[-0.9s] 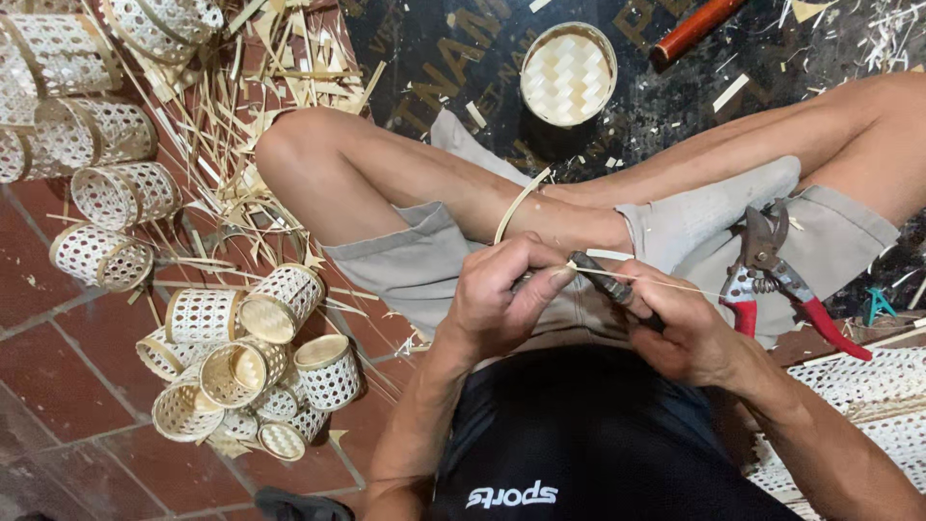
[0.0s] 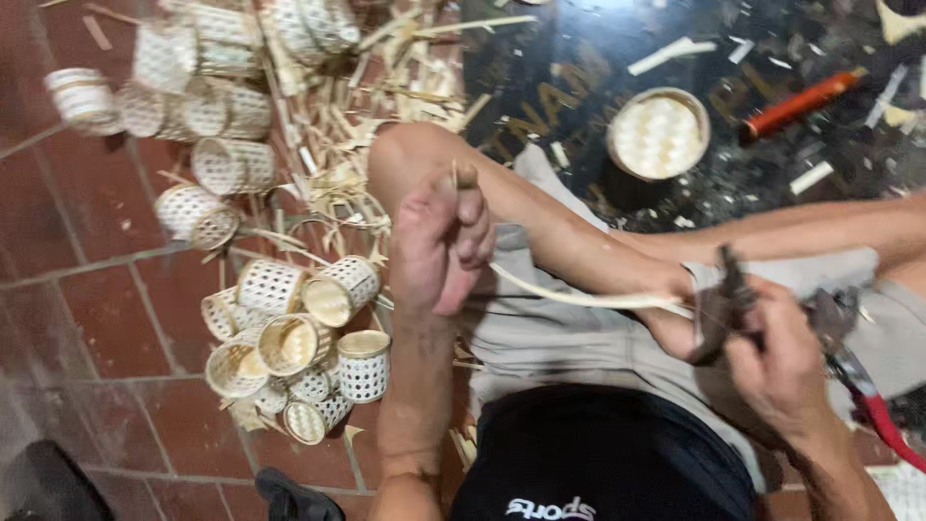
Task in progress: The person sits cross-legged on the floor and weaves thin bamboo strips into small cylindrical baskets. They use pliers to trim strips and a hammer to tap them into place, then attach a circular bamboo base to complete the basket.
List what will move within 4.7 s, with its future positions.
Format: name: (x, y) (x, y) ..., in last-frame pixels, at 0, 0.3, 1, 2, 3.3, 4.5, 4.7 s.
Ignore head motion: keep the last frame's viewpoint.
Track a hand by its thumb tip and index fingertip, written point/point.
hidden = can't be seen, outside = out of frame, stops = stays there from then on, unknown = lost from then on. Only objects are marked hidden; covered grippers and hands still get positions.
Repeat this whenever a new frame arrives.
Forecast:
thin bamboo strip: (543, 291) (523, 229) (538, 245) (544, 236) (687, 266) (691, 334) (569, 297)
small dark knife: (732, 289) (678, 297) (646, 319) (631, 305) hidden hidden hidden
left hand: (455, 192)/(478, 181) (580, 278)/(588, 262) (612, 309)/(605, 302) (595, 295)/(589, 288) (492, 241)/(496, 269) (505, 280)/(510, 303) (459, 203)/(453, 236)
right hand: (736, 330)/(744, 310) (708, 345)/(714, 323) (673, 361)/(666, 342) (658, 347)/(657, 328) (880, 281)/(836, 251) (907, 380)/(851, 376) (796, 214)/(778, 224)

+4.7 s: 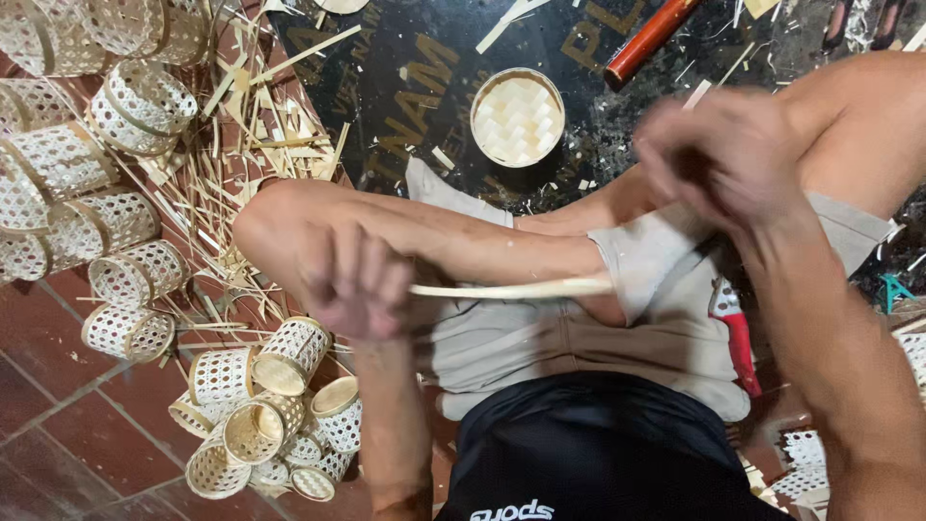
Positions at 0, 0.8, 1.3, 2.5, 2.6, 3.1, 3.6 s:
thin bamboo strip: (470, 292) (507, 240) (518, 238) (512, 239) (513, 240) (519, 248) (492, 212)
cylindrical woven bamboo basket: (517, 117) (525, 97) (534, 91) (541, 58) (547, 67) (556, 103) (540, 94)
left hand: (319, 244)/(330, 276) (489, 112)/(480, 114) (505, 117)/(489, 118) (500, 133)/(482, 78) (503, 138)/(486, 84) (504, 148)/(494, 97) (355, 127)/(395, 131)
right hand: (659, 132)/(649, 146) (551, 66)/(562, 55) (565, 103)/(581, 94) (593, 77)/(584, 49) (600, 76)/(595, 49) (611, 70)/(606, 60) (628, 76)/(618, 72)

